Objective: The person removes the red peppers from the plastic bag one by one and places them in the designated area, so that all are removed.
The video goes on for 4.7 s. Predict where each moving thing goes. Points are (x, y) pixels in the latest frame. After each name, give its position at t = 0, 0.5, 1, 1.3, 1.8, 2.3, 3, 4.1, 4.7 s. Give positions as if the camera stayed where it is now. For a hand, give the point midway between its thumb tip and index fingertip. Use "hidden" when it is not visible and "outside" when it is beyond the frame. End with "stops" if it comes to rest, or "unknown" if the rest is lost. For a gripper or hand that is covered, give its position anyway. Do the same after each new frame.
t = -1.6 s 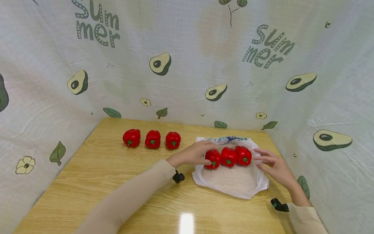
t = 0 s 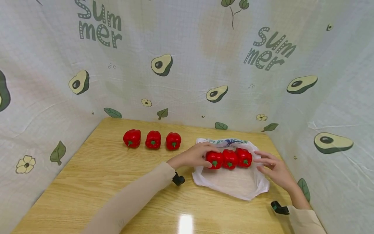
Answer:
red bell pepper: (214, 160) (201, 153) (184, 156) (178, 158) (173, 159) stops
left hand: (219, 161) (203, 155) (186, 159) (180, 161) (175, 163) (174, 164) (174, 165) (182, 154) (202, 153)

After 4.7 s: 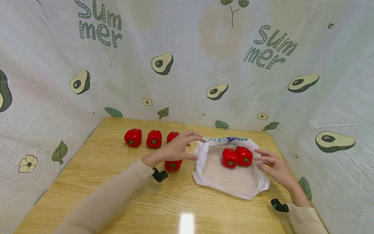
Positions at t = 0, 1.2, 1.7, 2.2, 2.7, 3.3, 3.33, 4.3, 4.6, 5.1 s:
red bell pepper: (230, 158) (230, 158) (230, 158) (230, 158) (229, 158) (231, 158) (231, 157) (199, 148) (185, 144) (164, 146)
left hand: (202, 152) (234, 159) (235, 159) (234, 159) (234, 158) (234, 158) (234, 157) (201, 149) (186, 145) (164, 147)

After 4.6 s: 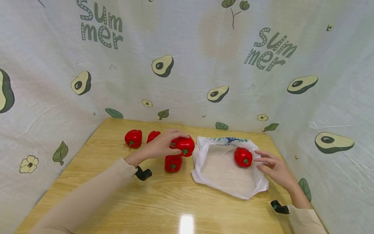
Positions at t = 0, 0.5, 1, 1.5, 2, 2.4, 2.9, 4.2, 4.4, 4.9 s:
red bell pepper: (185, 146) (164, 147) (155, 153) (153, 157) stops
left hand: (186, 147) (164, 148) (154, 155) (152, 159) (152, 160) (151, 161) (149, 161) (187, 153) (202, 154) (226, 158)

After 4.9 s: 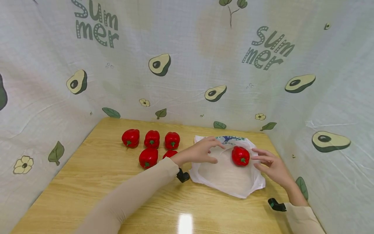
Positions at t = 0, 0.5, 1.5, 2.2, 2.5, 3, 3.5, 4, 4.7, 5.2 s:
red bell pepper: (241, 156) (241, 156) (240, 156) (239, 158) (240, 158) (237, 160) (234, 157) (210, 150) (170, 136) (145, 139)
left hand: (224, 157) (235, 157) (243, 156) (243, 159) (244, 159) (242, 161) (239, 158) (214, 151) (171, 139) (145, 141)

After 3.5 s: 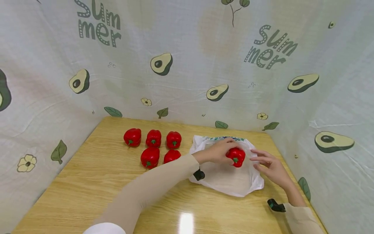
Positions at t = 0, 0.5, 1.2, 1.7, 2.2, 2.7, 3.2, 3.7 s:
red bell pepper: (236, 157) (211, 150) (171, 136) (146, 138) (133, 144) (131, 149) (128, 156) (127, 155)
left hand: (240, 157) (215, 151) (173, 138) (146, 140) (132, 147) (130, 151) (126, 158) (126, 159)

